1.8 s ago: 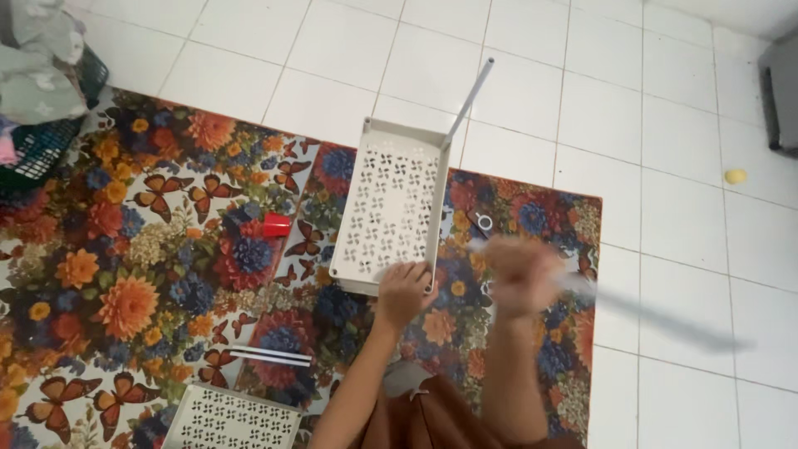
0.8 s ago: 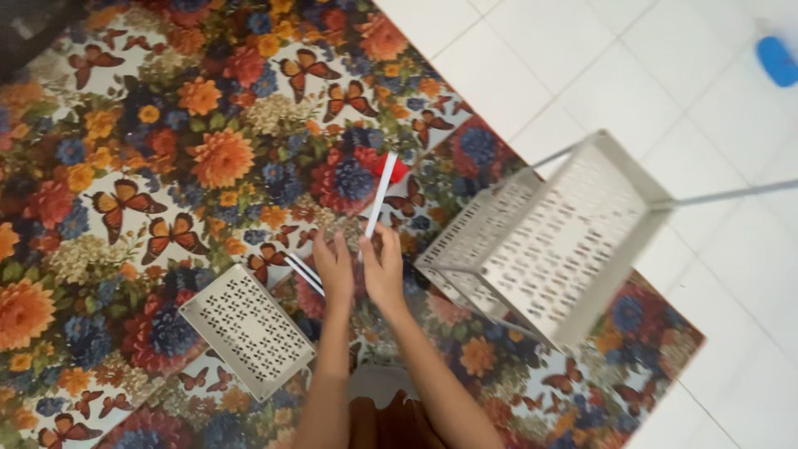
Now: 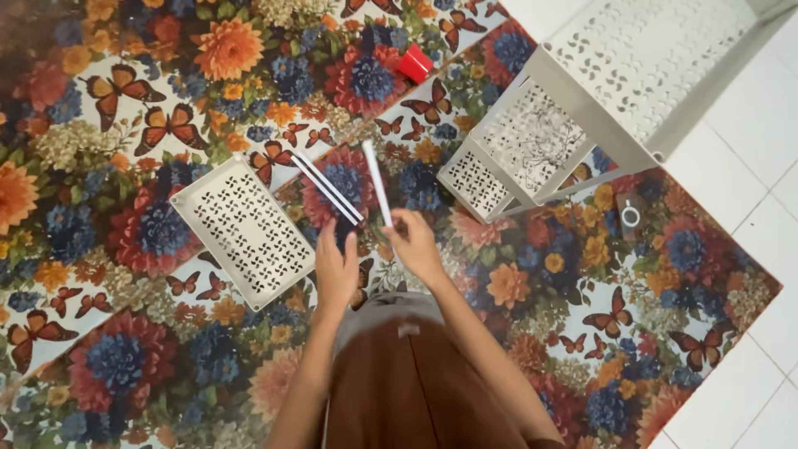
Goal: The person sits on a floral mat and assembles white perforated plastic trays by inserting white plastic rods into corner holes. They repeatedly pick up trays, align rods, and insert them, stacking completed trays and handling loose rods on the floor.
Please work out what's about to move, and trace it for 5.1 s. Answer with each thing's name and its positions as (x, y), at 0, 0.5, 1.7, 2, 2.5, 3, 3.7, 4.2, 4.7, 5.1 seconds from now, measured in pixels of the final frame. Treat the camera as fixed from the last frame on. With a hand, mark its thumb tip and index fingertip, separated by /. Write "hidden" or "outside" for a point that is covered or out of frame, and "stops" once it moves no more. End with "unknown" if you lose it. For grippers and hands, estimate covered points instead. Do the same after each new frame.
white plastic rod: (378, 187) (357, 210) stops
white plastic rod: outside outside outside outside outside outside (769, 248) (688, 271) (684, 268) (664, 278)
white perforated tray: (661, 56) (661, 56) (661, 56) (661, 56) (667, 108) (648, 139) (629, 145) (625, 142) (603, 140) (602, 146)
white tiered tray rack: (524, 150) (524, 150) (524, 150) (524, 150) (505, 187) hidden hidden hidden hidden hidden
left hand: (350, 236)/(332, 221) (354, 236)/(335, 224) (353, 170)/(324, 149) (476, 161)/(463, 118) (576, 231)/(591, 192) (520, 146)/(539, 123) (505, 174)/(528, 159) (634, 261)/(659, 239) (642, 255)/(651, 251) (642, 258)/(644, 261)
right hand: (386, 230)/(391, 216) (368, 235)/(369, 228) (380, 172)/(382, 151) (481, 156)/(488, 128) (606, 208)/(615, 205) (558, 220)/(565, 194) (597, 223)/(608, 202) (652, 273)/(668, 286) (661, 244)/(653, 251) (666, 250)/(632, 271)

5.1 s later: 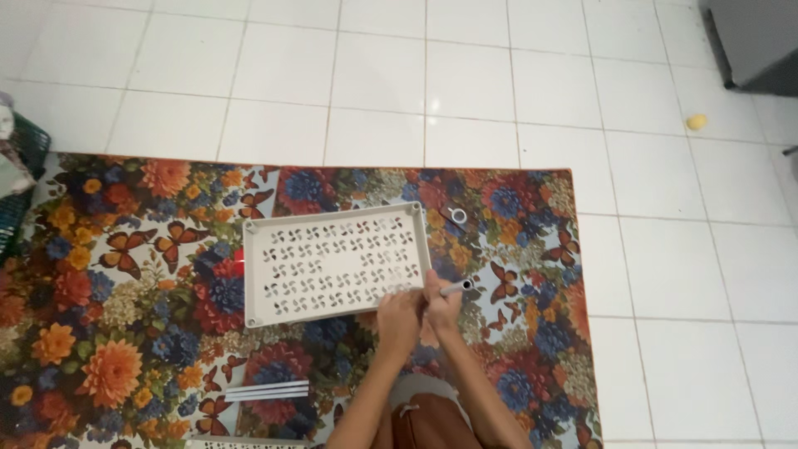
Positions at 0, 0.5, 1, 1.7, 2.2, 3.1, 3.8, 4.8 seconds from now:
white plastic rod: (448, 289) (657, 250) (333, 255) (205, 296) (257, 342) (249, 380) (285, 375) (285, 375)
white perforated tray: (337, 263) (341, 266) (348, 264) (348, 264) (348, 264) (348, 264) (386, 298) (421, 310)
white tiered tray rack: hidden hidden hidden (268, 309) (268, 309) (268, 309) (399, 350) (446, 354)
left hand: (421, 299)/(424, 298) (434, 317)/(432, 293) (314, 324)/(300, 306) (225, 393)/(209, 402) (269, 377)/(248, 387) (281, 365)/(260, 372) (349, 349)/(340, 334) (397, 348)/(395, 342)
right hand: (433, 274)/(431, 299) (627, 230)/(587, 255) (318, 293)/(317, 303) (228, 328)/(224, 319) (286, 349)/(282, 340) (292, 352)/(290, 346) (361, 347)/(358, 327) (407, 341)/(406, 335)

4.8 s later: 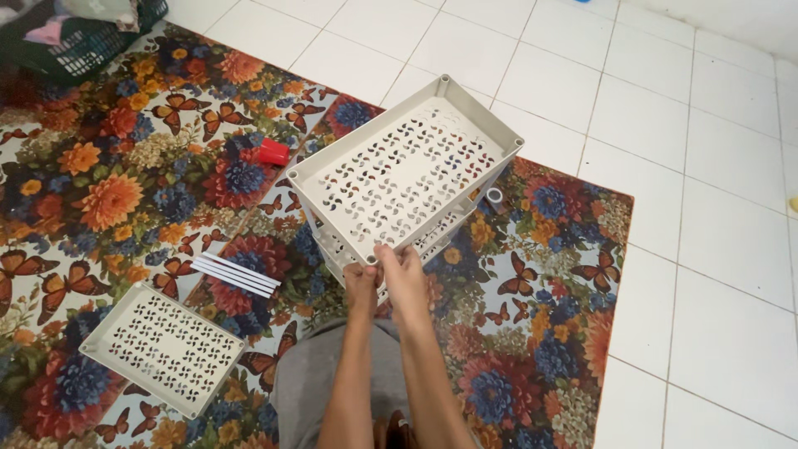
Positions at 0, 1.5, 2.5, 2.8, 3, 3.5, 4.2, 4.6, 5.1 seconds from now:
white perforated tray: (405, 171) (373, 163) (369, 167) (379, 171) (394, 169) (428, 164) (430, 168) (416, 180) (426, 177)
white tiered tray rack: (418, 243) (338, 248) (405, 274) (347, 293) (339, 289) (397, 293) (427, 259) (373, 271) (362, 264)
left hand: (370, 265)/(373, 268) (400, 233)/(372, 226) (417, 231)/(397, 225) (460, 242)/(431, 265) (453, 253)/(423, 274) (394, 261)/(380, 270) (383, 264)/(372, 255) (293, 231)/(289, 218) (484, 271)/(487, 255)
right hand: (383, 246)/(385, 245) (426, 274)/(416, 279) (452, 247)/(437, 243) (449, 257)/(428, 264) (440, 270)/(422, 288) (445, 240)/(431, 228) (421, 226)/(433, 225) (418, 265)/(407, 264) (511, 277)/(499, 263)

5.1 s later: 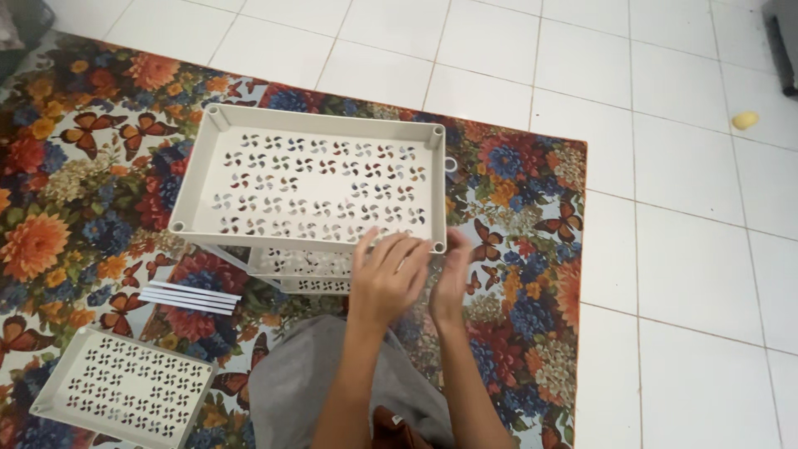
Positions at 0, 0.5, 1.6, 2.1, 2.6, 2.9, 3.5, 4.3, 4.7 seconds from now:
white perforated tray: (318, 181) (316, 179) (271, 200) (46, 338) (95, 411) (100, 405) (99, 408) (94, 397) (94, 397)
white tiered tray rack: (312, 264) (309, 267) hidden (357, 249) (357, 249) (357, 249) (357, 249) (322, 253) (308, 247)
white plastic rod: hidden hidden hidden (418, 308) (418, 308) (418, 308) (418, 308) (418, 308) (379, 300)
left hand: (424, 256)/(424, 239) (434, 256)/(435, 242) (274, 293)/(197, 287) outside/(112, 435) outside outside outside (335, 318)/(328, 296) (362, 316)/(363, 304)
right hand: (457, 253)/(445, 240) (434, 266)/(412, 264) (390, 265)/(388, 242) (239, 355)/(263, 280) (184, 395)/(171, 370) (183, 395)/(173, 369) (188, 404)/(172, 386) (337, 328)/(328, 315) (350, 306)/(362, 305)

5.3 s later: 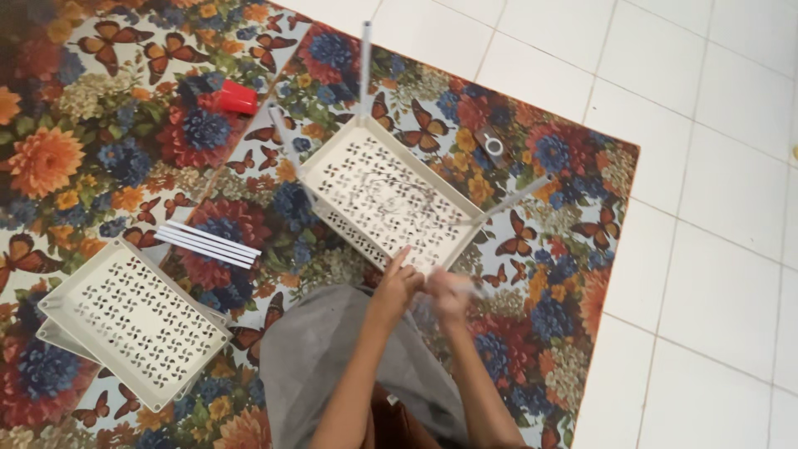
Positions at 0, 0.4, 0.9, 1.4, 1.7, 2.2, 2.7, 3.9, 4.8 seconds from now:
white tiered tray rack: (390, 200) (393, 186) (393, 186) (393, 186) (393, 186) (389, 187) (382, 179) (377, 180) (397, 171)
white plastic rod: (459, 287) (365, 190) (210, 223) (214, 237) (221, 227) stops
white plastic rod: (515, 198) (515, 198) (515, 198) (515, 198) (515, 198) (513, 178) (473, 223) (439, 174) (219, 219)
white plastic rod: (287, 143) (287, 143) (287, 143) (287, 143) (287, 143) (288, 129) (307, 70) (334, 40) (334, 40)
left hand: (420, 285)/(418, 283) (372, 253)/(368, 248) (219, 252)/(190, 251) (209, 245)/(180, 240) (244, 213)/(219, 199) (418, 267)/(417, 250) (371, 269)/(369, 255) (387, 257)/(382, 243) (221, 251)/(197, 249)
right hand: (442, 271)/(436, 290) (349, 225)/(340, 215) (234, 236)/(230, 224) (234, 237)/(234, 223) (264, 221)/(263, 210) (450, 266)/(433, 248) (387, 269)/(386, 257) (394, 200)/(396, 210) (252, 232)/(246, 223)

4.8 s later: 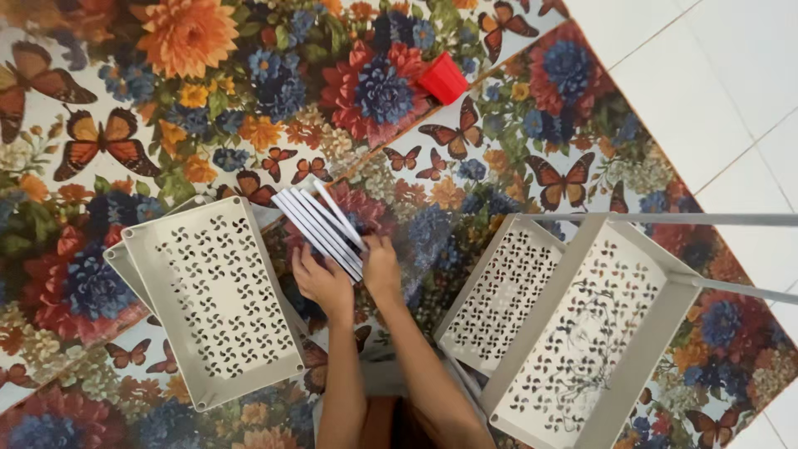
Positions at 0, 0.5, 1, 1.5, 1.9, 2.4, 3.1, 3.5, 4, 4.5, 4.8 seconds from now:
white tiered tray rack: (586, 331) (586, 331) (571, 338) (562, 343) (577, 403) (576, 391) (599, 388) (599, 388) (599, 388) (599, 388) (588, 390)
white plastic rod: (339, 215) (334, 218) (354, 226) (354, 226) (354, 226) (354, 226) (354, 226) hidden hidden hidden hidden
white plastic rod: (698, 220) (698, 220) (659, 204) (495, 268) (472, 387) (514, 442) (406, 275) (349, 205) (368, 229) stops
left hand: (327, 259)/(305, 246) (331, 247)/(315, 230) (453, 341)/(454, 320) (468, 376)/(466, 352) (463, 383)/(463, 355) (463, 377)/(460, 351) (353, 312)/(317, 294) (349, 260)/(318, 244) (342, 239)/(315, 220) (405, 272)/(389, 245) (451, 338)/(448, 310)
right hand: (366, 252)/(364, 238) (361, 250)/(363, 231) (498, 330)/(538, 305) (534, 395)/(528, 368) (470, 441)/(504, 394) (502, 406)/(487, 394) (400, 292)/(407, 272) (370, 230)/(372, 220) (375, 228)/(372, 220) (457, 286)/(470, 271) (466, 346)/(499, 326)

